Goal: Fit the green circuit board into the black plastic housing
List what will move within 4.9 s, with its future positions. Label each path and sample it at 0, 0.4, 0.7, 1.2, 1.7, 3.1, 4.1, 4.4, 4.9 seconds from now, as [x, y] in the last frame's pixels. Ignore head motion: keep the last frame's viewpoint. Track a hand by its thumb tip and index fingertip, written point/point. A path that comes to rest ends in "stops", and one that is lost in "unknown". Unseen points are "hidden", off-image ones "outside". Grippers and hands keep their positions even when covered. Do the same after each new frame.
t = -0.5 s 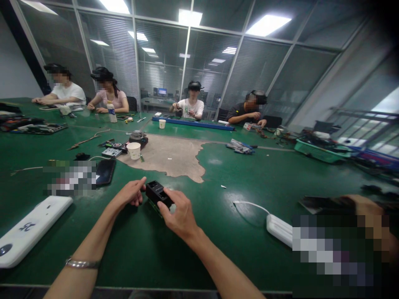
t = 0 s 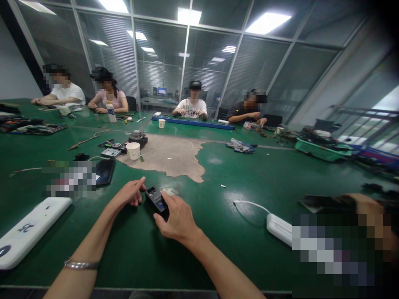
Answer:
black plastic housing: [157, 203] [157, 200] [170, 184] [172, 190] [172, 190] [159, 202] [173, 192] [173, 192] [162, 192]
right hand: [158, 215]/[162, 192] [159, 211]/[162, 191] [172, 194]/[176, 178] [175, 199]/[177, 184] [177, 198]/[178, 185] [158, 215]/[164, 192] [176, 199]/[179, 185] [177, 198]/[179, 184] [165, 198]/[168, 184]

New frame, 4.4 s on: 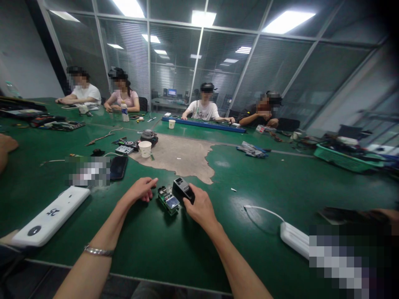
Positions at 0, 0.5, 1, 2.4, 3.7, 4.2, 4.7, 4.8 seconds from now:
black plastic housing: [183, 191] [174, 190] [168, 196] [183, 189] [167, 198] [168, 200] [183, 181] [185, 185]
right hand: [187, 198]/[189, 184] [177, 197]/[180, 183] [171, 207]/[174, 188] [186, 199]/[190, 185] [171, 210]/[172, 193] [169, 212]/[175, 193] [186, 193]/[191, 179] [188, 194]/[192, 181]

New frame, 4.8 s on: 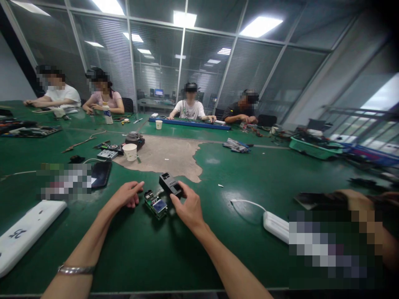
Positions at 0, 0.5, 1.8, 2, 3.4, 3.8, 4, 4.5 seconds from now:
black plastic housing: [171, 186] [173, 191] [154, 199] [155, 203] [171, 190] [172, 191] [172, 190] [157, 197]
right hand: [174, 195]/[178, 181] [175, 200]/[181, 183] [157, 210]/[159, 193] [157, 213]/[160, 192] [175, 198]/[177, 184] [175, 200]/[181, 182] [177, 198]/[178, 186] [162, 205]/[164, 190]

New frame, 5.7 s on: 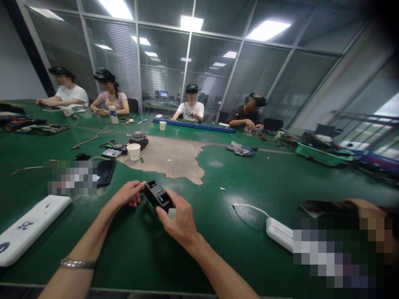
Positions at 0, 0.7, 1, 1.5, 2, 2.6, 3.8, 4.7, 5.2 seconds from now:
black plastic housing: [158, 197] [172, 190] [172, 192] [168, 190] [156, 202] [157, 205] [171, 192] [159, 198] [156, 206]
right hand: [161, 209]/[166, 189] [176, 200]/[179, 186] [174, 202]/[182, 184] [172, 197]/[176, 185] [159, 211]/[162, 194] [157, 218]/[163, 195] [174, 201]/[180, 183] [161, 207]/[163, 194] [156, 221]/[162, 195]

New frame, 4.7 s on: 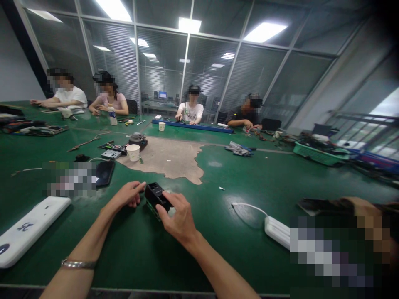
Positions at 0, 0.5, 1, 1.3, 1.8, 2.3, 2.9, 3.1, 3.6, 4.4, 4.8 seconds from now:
black plastic housing: [158, 198] [155, 205] [161, 191] [173, 186] [172, 192] [163, 194] [155, 200] [155, 202] [154, 203] [169, 185] [181, 196]
green circuit board with blue screen: [154, 209] [154, 209] [154, 209] [154, 209] [154, 209] [154, 209] [154, 209] [154, 209] [154, 209] [154, 209] [159, 199]
left hand: [148, 183]/[144, 191] [147, 183]/[145, 190] [148, 183]/[145, 191] [147, 183]/[145, 191] [148, 184]/[145, 191] [147, 184]/[145, 191] [147, 184]/[144, 192] [146, 183]/[144, 190] [150, 185]/[148, 192] [151, 178]/[150, 187] [152, 182]/[154, 190]
right hand: [161, 207]/[162, 194] [155, 220]/[162, 194] [163, 204]/[169, 185] [174, 196]/[180, 181] [172, 201]/[181, 184] [166, 201]/[170, 187] [159, 212]/[162, 193] [158, 215]/[160, 195] [153, 215]/[159, 194] [169, 196]/[178, 180] [181, 205]/[187, 189]

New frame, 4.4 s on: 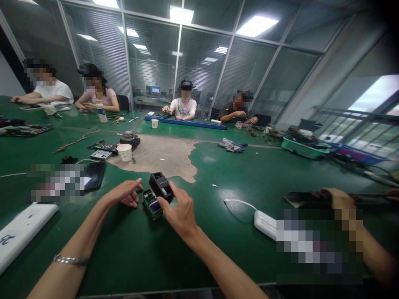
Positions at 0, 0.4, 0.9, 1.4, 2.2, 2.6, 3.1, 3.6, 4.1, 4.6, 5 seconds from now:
black plastic housing: [161, 188] [174, 197] [170, 192] [148, 201] [150, 189] [166, 190] [168, 190] [150, 193] [149, 197] [149, 193] [166, 186]
left hand: [143, 181]/[143, 189] [145, 184]/[147, 191] [144, 198]/[147, 195] [138, 199]/[145, 193] [144, 192]/[148, 188] stops
right hand: [162, 199]/[170, 182] [175, 206]/[180, 189] [172, 203]/[175, 187] [150, 213]/[154, 194] [152, 201]/[157, 184] [170, 198]/[172, 185] [170, 195]/[173, 182] [150, 201]/[154, 188] [151, 210]/[153, 192] [153, 204]/[155, 186] [170, 194]/[171, 179]

